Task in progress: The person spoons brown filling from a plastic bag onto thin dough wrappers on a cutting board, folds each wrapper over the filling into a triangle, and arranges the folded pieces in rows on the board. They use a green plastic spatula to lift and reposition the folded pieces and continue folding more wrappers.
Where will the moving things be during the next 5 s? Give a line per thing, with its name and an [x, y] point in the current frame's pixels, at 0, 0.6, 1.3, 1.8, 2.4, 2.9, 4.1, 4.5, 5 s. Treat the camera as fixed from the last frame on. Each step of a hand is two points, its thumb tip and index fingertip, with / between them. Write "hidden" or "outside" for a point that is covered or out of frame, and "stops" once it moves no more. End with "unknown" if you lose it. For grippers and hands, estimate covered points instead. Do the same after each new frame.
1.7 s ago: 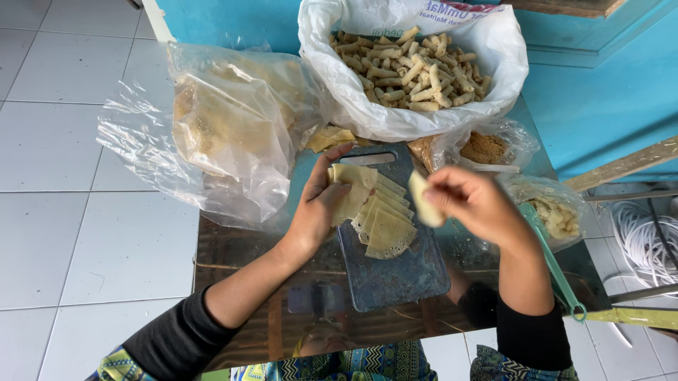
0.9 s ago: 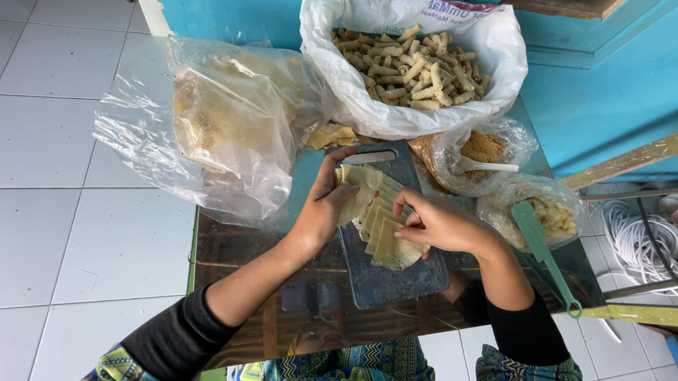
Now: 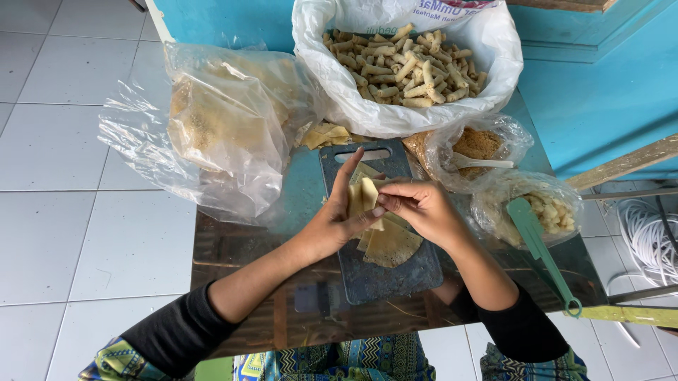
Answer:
green plastic spatula: [542, 254] [542, 254] [542, 254] [542, 254] [542, 254] [542, 254] [542, 254] [542, 254] [520, 229]
stack of wedge-shaped dough wrappers: [359, 201] [349, 196] [345, 192] [357, 212] [364, 211] [348, 202] [379, 240] [379, 238] [370, 236]
thin dough wrapper: [372, 201] [400, 195] [390, 251] [393, 251] [393, 251] hidden hidden hidden hidden
thin dough wrapper: hidden hidden hidden hidden [383, 201] [392, 265] [394, 272] stops
thin dough wrapper: hidden hidden hidden hidden hidden hidden hidden [389, 229] [419, 237]
left hand: [379, 213]/[360, 149] [338, 197]/[343, 145] [333, 187]/[333, 147] [340, 192]/[343, 162] [373, 220]/[363, 159] [337, 188]/[345, 156] [341, 211]/[373, 178] [395, 257]/[379, 181] [361, 239]/[380, 187]
right hand: [383, 201]/[376, 191] [413, 182]/[404, 177] [392, 237]/[395, 229] [386, 216]/[392, 208] [393, 206]/[387, 197] [403, 252]/[399, 243] [375, 253]/[385, 243] [391, 249]/[391, 238] [445, 239]/[433, 230]

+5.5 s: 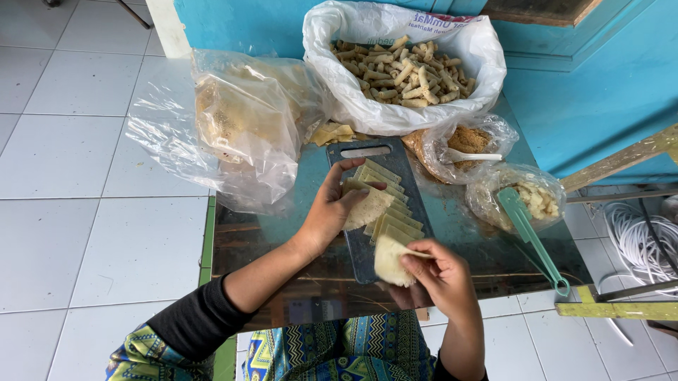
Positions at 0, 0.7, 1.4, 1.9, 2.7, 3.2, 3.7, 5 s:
green plastic spatula: [532, 239] [532, 239] [532, 239] [532, 239] [530, 240] [548, 227] [555, 231] hidden
stack of wedge-shaped dough wrappers: [366, 203] [345, 179] [340, 187] [321, 190] stops
left hand: [364, 190]/[365, 162] [348, 174]/[346, 145] [333, 183]/[340, 154] [391, 258]/[387, 235] [387, 255]/[381, 224] stops
right hand: [406, 260]/[406, 252] [408, 256]/[412, 244] [402, 258]/[414, 239] [400, 260]/[413, 239] [525, 253]/[541, 241] [552, 250]/[556, 251] [562, 252]/[566, 251] [547, 244]/[538, 245]

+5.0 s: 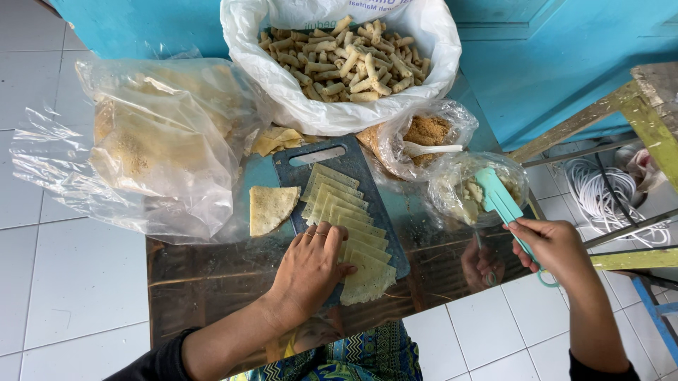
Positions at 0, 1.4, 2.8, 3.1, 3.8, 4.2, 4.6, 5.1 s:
green plastic spatula: hidden [395, 270] [399, 254] [409, 248] [424, 223] [399, 237] [388, 228] [378, 214]
left hand: [354, 269]/[341, 237] [351, 277]/[339, 237] [352, 276]/[326, 232] [353, 275]/[324, 231] [352, 277]/[325, 235] [352, 279]/[325, 236] [352, 279]/[324, 236] [350, 278]/[321, 243]
right hand: [513, 227]/[505, 227] [405, 293]/[402, 288] [422, 268]/[402, 245] [431, 259]/[407, 238] [434, 231]/[424, 218] [407, 247]/[410, 236] [389, 237]/[404, 226] [378, 221]/[390, 212]

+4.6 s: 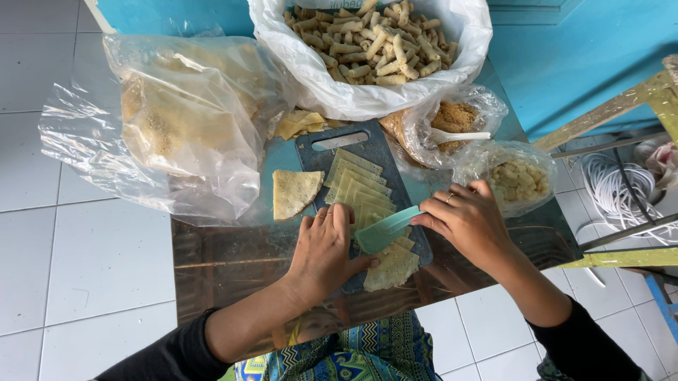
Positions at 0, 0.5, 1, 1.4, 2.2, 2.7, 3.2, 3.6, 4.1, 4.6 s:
green plastic spatula: [414, 215] [404, 200] [393, 189] [387, 181] [388, 170] [389, 168] [388, 164] [387, 146] [398, 140] [391, 155]
left hand: [375, 266]/[348, 222] [373, 264]/[345, 228] [369, 266]/[362, 252] [360, 272]/[363, 252] [362, 264]/[364, 252] [350, 251]/[366, 228] [312, 224]/[325, 192] [311, 224]/[324, 193] [309, 231]/[324, 196] [312, 227]/[325, 199]
right hand: [414, 224]/[430, 213] [402, 207]/[416, 200] [392, 197]/[407, 190] [385, 188]/[400, 180] [383, 176]/[398, 173] [381, 174]/[398, 175] [380, 168]/[394, 167] [376, 151]/[391, 150] [395, 147]/[411, 149] [389, 165]/[400, 167]

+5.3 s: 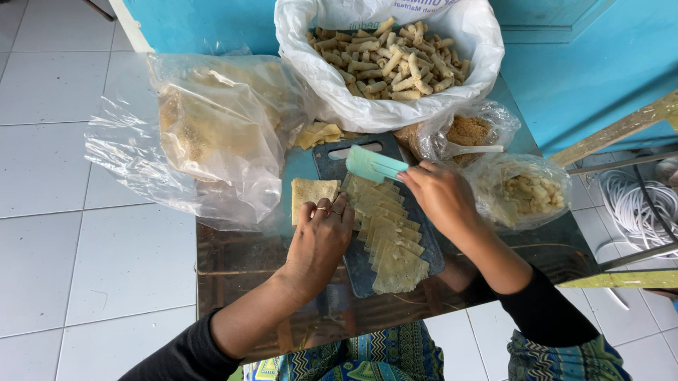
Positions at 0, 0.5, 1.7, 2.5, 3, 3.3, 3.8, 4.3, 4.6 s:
green plastic spatula: [404, 171] [422, 215] [413, 162] [407, 182] [413, 162] [400, 169] [408, 161] [410, 154] [397, 163]
left hand: [328, 235]/[341, 205] [350, 225]/[344, 208] stops
right hand: [403, 179]/[409, 180] [433, 229]/[435, 220] [417, 169]/[418, 161] [414, 189]/[415, 181] [417, 165]/[418, 162] [404, 172]/[406, 168] [410, 162]/[414, 159] [413, 162]/[413, 156] [403, 169]/[404, 162]

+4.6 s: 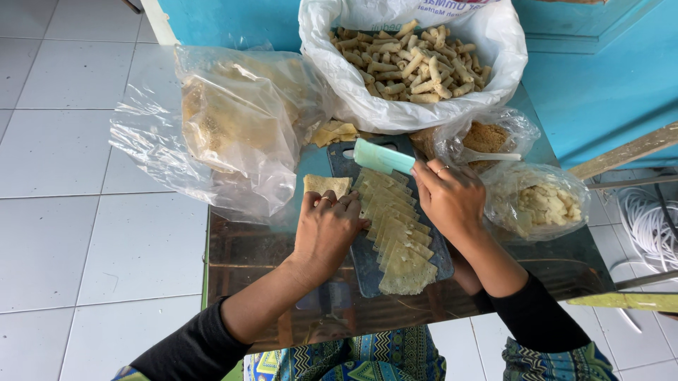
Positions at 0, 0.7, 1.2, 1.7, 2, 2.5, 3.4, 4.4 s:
green plastic spatula: [411, 166] [432, 162] [440, 164] [442, 166] [429, 181] [427, 177] [446, 269] [439, 260]
left hand: [364, 224]/[352, 206] [364, 224]/[352, 205] [364, 225]/[352, 206] [364, 225]/[353, 202] [363, 223]/[352, 205] [365, 223]/[353, 207] [372, 278]/[384, 261] [373, 280]/[383, 259]
right hand: [416, 172]/[417, 165] [432, 166]/[435, 162] [443, 168]/[445, 167] [449, 171]/[448, 168] [439, 192]/[439, 186] [437, 188]/[434, 178] [457, 284]/[461, 272] [447, 273]/[449, 260]

